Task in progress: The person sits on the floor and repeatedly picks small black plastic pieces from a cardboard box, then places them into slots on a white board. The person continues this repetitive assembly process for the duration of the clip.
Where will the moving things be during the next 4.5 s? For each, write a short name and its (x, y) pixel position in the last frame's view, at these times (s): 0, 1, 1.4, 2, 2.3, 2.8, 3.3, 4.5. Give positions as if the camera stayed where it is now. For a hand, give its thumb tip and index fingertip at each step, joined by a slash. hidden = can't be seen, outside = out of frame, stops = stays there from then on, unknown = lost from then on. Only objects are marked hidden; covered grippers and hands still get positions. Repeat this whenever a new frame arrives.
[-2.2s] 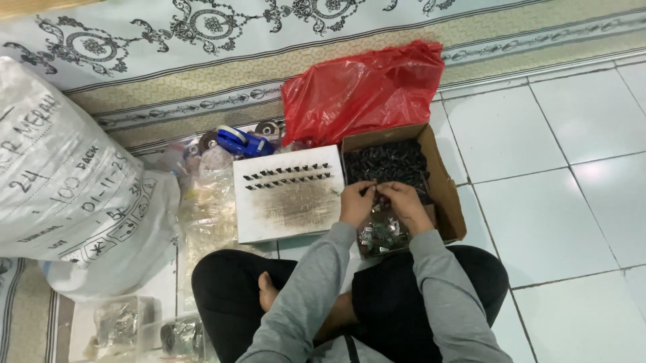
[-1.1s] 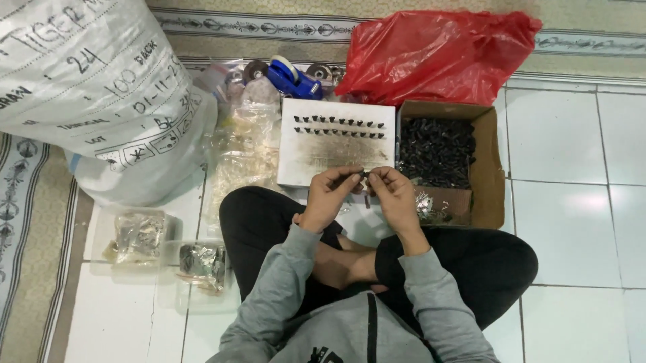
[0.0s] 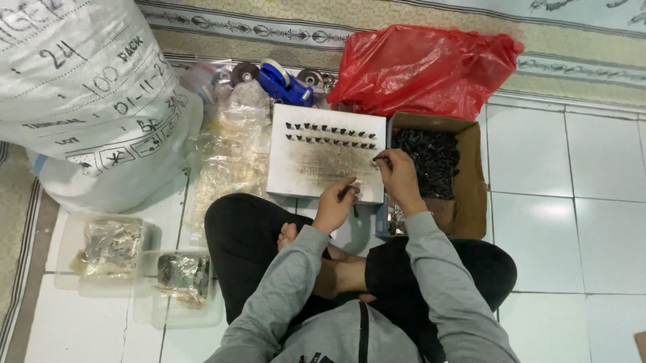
small black plastic piece: hidden hidden hidden hidden hidden (414, 164) (419, 167) (329, 216)
left hand: (353, 188)/(353, 177) (383, 182)/(385, 177) (414, 177)/(414, 174) (401, 167)/(402, 163) (408, 168)/(408, 161) (413, 162)/(410, 162) (415, 168)/(414, 168) (325, 215)/(325, 206)
right hand: (378, 160)/(378, 156) (413, 167)/(417, 160) (411, 167)/(409, 161) (417, 161)/(413, 163) (413, 170)/(409, 168) (410, 169)/(409, 164) (418, 168)/(416, 168) (339, 214)/(339, 212)

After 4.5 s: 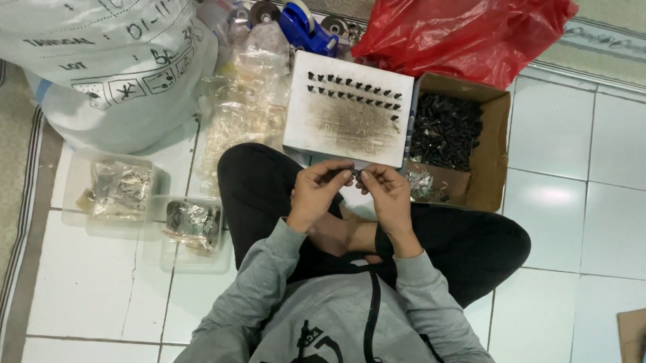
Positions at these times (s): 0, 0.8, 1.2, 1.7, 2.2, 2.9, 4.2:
small black plastic piece: (355, 173) (355, 174) (353, 162) (385, 111) (383, 117) stops
left hand: (349, 173)/(350, 163) (351, 174)/(353, 167) (350, 165)/(352, 157) (348, 159)/(350, 151) (347, 161)/(350, 154) (436, 162)/(439, 159) (452, 126)/(448, 125)
right hand: (363, 173)/(363, 171) (356, 175)/(356, 177) (351, 167)/(353, 161) (385, 115)/(386, 113) (384, 120)/(385, 114) (437, 174)/(444, 171) (451, 133)/(444, 137)

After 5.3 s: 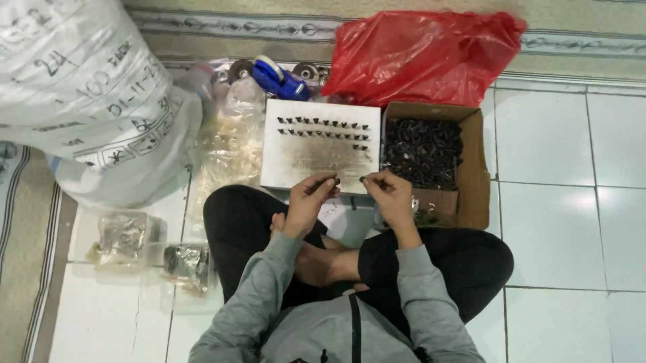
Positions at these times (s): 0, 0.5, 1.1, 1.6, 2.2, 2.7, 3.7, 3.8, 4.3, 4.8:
small black plastic piece: (336, 182) (327, 189) (322, 196) (325, 200) (329, 192) (328, 191) (354, 145) stops
left hand: (334, 181)/(334, 174) (318, 190)/(318, 181) (314, 200)/(317, 192) (317, 204)/(321, 196) (318, 195)/(322, 186) (320, 193)/(323, 186) (318, 190)/(321, 181) (318, 190)/(320, 181) (321, 191)/(324, 182) (401, 192)/(405, 184)
right hand: (365, 180)/(365, 179) (326, 191)/(326, 190) (318, 202)/(317, 200) (325, 201)/(323, 203) (329, 196)/(328, 191) (327, 192)/(325, 189) (351, 149)/(353, 145) (351, 151)/(353, 145) (356, 155)/(356, 149) (441, 197)/(444, 192)

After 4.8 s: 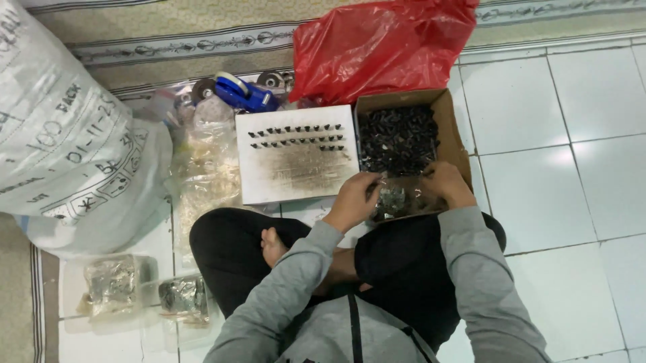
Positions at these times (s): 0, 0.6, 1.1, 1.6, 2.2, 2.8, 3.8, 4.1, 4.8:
small black plastic piece: hidden hidden (398, 159) (404, 160) (394, 153) (307, 181) (308, 189) (306, 196) (318, 186)
left hand: (380, 184)/(383, 176) (405, 160)/(411, 155) (414, 154)/(415, 151) (414, 155)/(415, 154) (398, 156)/(398, 153) (298, 189)/(298, 179) (287, 201)/(289, 192) (285, 203)/(289, 196) (299, 192)/(303, 186)
right hand: (422, 181)/(424, 175) (415, 165)/(415, 156) (415, 162)/(413, 166) (418, 158)/(422, 164) (421, 158)/(421, 166) (331, 178)/(327, 177) (295, 196)/(295, 197) (290, 204)/(291, 206) (306, 197)/(305, 190)

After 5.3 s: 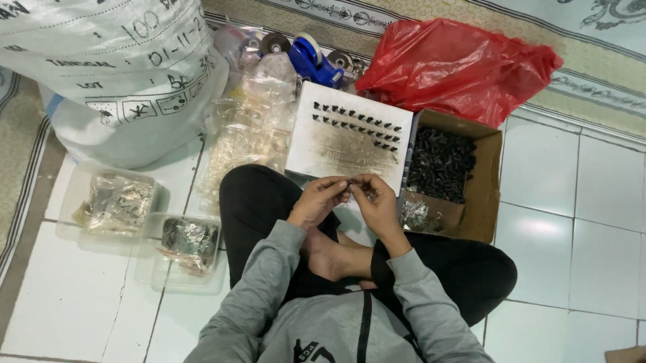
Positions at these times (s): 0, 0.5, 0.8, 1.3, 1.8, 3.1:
small black plastic piece: (350, 183) (374, 145) (371, 143) (369, 143) (368, 145) (352, 145)
left hand: (347, 184)/(350, 178) (347, 178)/(349, 171) (347, 179)/(351, 172) (347, 178)/(351, 171) (348, 178)/(351, 172) (439, 176)/(441, 177)
right hand: (353, 185)/(353, 179) (376, 143)/(375, 139) (369, 144)/(370, 142) (368, 145)/(369, 143) (379, 143)/(380, 138) (454, 190)/(446, 188)

